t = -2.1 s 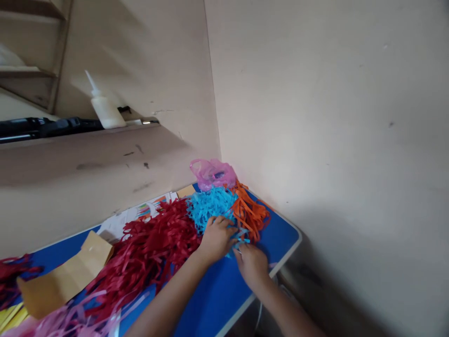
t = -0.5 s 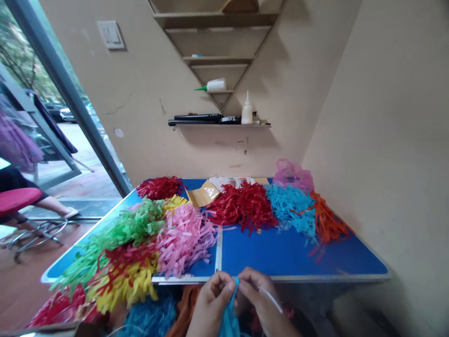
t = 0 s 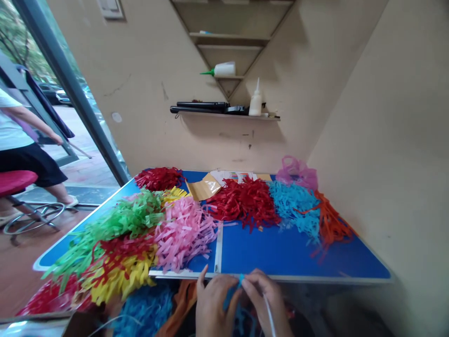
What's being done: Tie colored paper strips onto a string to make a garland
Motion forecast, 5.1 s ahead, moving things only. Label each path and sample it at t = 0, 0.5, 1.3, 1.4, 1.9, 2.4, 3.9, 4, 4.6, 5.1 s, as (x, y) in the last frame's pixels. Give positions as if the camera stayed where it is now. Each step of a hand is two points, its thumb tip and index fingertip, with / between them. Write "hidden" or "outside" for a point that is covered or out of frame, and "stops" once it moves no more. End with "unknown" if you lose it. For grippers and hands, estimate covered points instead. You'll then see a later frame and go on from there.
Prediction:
light blue paper tassel: (236, 304) (235, 299) (238, 293) (241, 303) (230, 318) (234, 321) hidden hidden hidden hidden
white string: (269, 315) (260, 313) (260, 317) (266, 312) (248, 281) (245, 286) hidden hidden hidden hidden
left hand: (236, 294)/(239, 287) (240, 290)/(242, 285) (243, 296)/(245, 290) (246, 298)/(246, 293) (237, 285)/(236, 279) (240, 287)/(240, 288) (247, 202)/(244, 199) (245, 199)/(242, 197) (250, 191)/(249, 187) (252, 186)/(249, 185)
right hand: (242, 280)/(241, 289) (242, 282)/(241, 290) (246, 287)/(248, 297) (247, 283)/(248, 293) (252, 278)/(245, 295) (245, 285)/(244, 310) unknown

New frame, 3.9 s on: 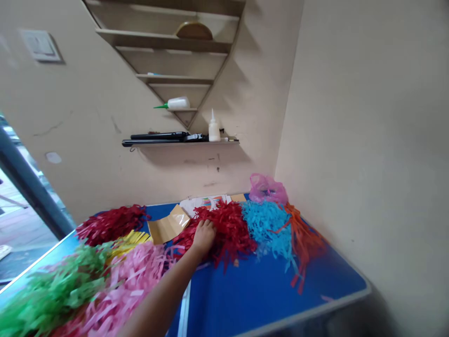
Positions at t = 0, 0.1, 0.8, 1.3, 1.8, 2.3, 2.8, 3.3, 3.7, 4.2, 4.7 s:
red paper tassel: hidden hidden (222, 214) (217, 216) (177, 180) (210, 294) (230, 296) (228, 293) (224, 305) (224, 302) (227, 297)
left hand: (219, 232)/(217, 228) (218, 228)/(215, 227) (220, 218)/(220, 214) (222, 212)/(219, 212) (166, 179)/(167, 179) outside/(207, 306) (224, 325)/(235, 306) (226, 328)/(233, 308) (212, 302)/(213, 309) (213, 298)/(213, 304) (220, 313)/(225, 304)

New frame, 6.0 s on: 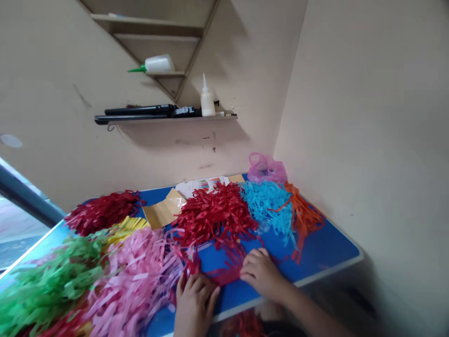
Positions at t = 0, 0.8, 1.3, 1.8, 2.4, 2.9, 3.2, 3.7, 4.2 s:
red paper tassel: (226, 274) (228, 275) (236, 272) (231, 288) (231, 287) (231, 285) (230, 286) (225, 279) (231, 285)
left hand: (218, 285)/(219, 286) (222, 282)/(224, 281) (221, 281)/(226, 288) (213, 302)/(219, 301) (213, 293)/(214, 297) (219, 293)/(230, 290) (227, 291)/(228, 290) (223, 284)/(226, 288) (218, 288)/(219, 292)
right hand: (240, 273)/(242, 278) (233, 271)/(236, 276) (255, 261)/(244, 248) (246, 279)/(244, 283) (244, 276)/(247, 280) (235, 286)/(238, 289) (235, 284)/(240, 285) (231, 282)/(233, 276) (241, 279)/(244, 280)

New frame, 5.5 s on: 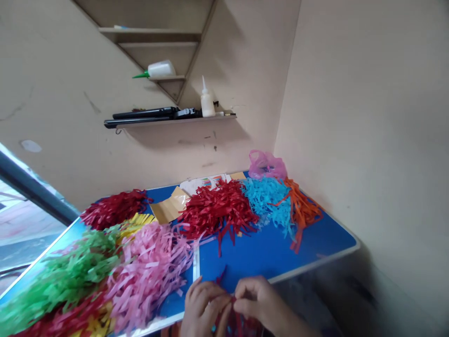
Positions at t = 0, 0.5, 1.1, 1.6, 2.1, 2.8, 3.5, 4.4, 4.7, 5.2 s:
light blue paper tassel: (222, 323) (222, 323) (222, 323) (222, 323) (222, 323) (222, 323) (222, 323) (222, 323) outside outside
red paper tassel: (232, 307) (241, 317) (237, 321) (234, 324) (238, 324) (237, 335) outside outside outside outside
white string: hidden hidden hidden outside outside outside hidden outside (262, 315) (263, 333)
right hand: (231, 307)/(239, 306) (237, 310)/(244, 311) (259, 232)/(254, 230) (238, 291)/(240, 286) (234, 313)/(238, 304) (236, 332)/(238, 324) outside (272, 335)/outside (263, 320)/(265, 333) (270, 271)/(271, 276)

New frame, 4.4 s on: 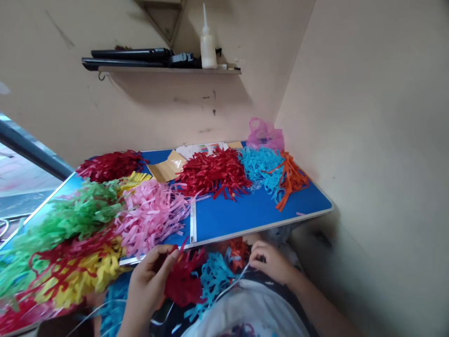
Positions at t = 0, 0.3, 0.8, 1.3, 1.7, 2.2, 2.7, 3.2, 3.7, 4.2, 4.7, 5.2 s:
light blue paper tassel: (213, 279) (213, 263) (207, 276) (207, 276) (201, 271) (210, 272) (209, 265) stops
red paper tassel: (184, 276) (230, 306) (239, 305) (216, 298) (220, 305) (202, 306) (190, 290) (190, 290) (190, 290) (190, 290) hidden hidden
pink paper tassel: hidden hidden hidden hidden hidden hidden hidden hidden (136, 211) (146, 200) (88, 160) (144, 106)
white string: (237, 279) (245, 246) (245, 255) (216, 260) (208, 258) (226, 293) hidden hidden hidden hidden hidden hidden
left hand: (182, 255)/(179, 256) (239, 286)/(237, 292) (246, 289)/(241, 300) (207, 268)/(206, 262) (216, 273)/(213, 274) (199, 259)/(203, 258) (148, 249)/(135, 239) (121, 268)/(112, 260) (147, 224)/(147, 215) (147, 204)/(147, 194) (64, 144)/(67, 143) (130, 124)/(131, 113)
right hand: (250, 261)/(251, 266) (246, 248)/(246, 256) (256, 215)/(256, 220) (220, 263)/(218, 271) (214, 268)/(212, 265) (266, 249)/(266, 248) (168, 217)/(163, 219) (162, 214)/(162, 215) (154, 203)/(155, 204) (151, 191)/(152, 192) (143, 244)/(152, 226) (166, 233)/(163, 228)

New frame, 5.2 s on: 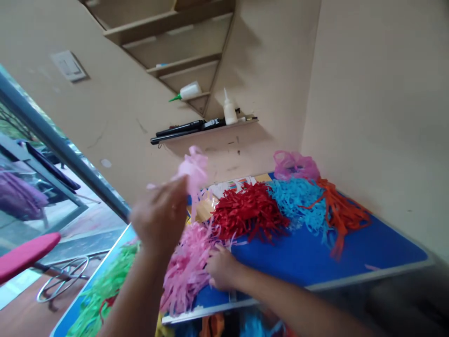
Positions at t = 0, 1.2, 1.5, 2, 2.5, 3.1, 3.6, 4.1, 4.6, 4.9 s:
pink paper tassel: (192, 173) (262, 266) (265, 263) (263, 263) (264, 263) (264, 260) (261, 254) (259, 258) (258, 256) (256, 251)
left hand: (184, 189)/(184, 180) (241, 286)/(251, 265) (258, 276)/(267, 278) (251, 261)/(251, 268) (252, 262)/(254, 255) (258, 272)/(262, 263) (253, 264)/(258, 258) (250, 257)/(251, 264) (248, 256)/(248, 260) (253, 260)/(255, 260)
right hand: (206, 283)/(203, 275) (277, 275)/(264, 273) (278, 271)/(274, 276) (270, 255)/(275, 260) (268, 255)/(275, 257) (273, 258)/(271, 263) (269, 258)/(268, 257) (267, 250)/(269, 254) (266, 249)/(267, 250) (263, 253)/(264, 256)

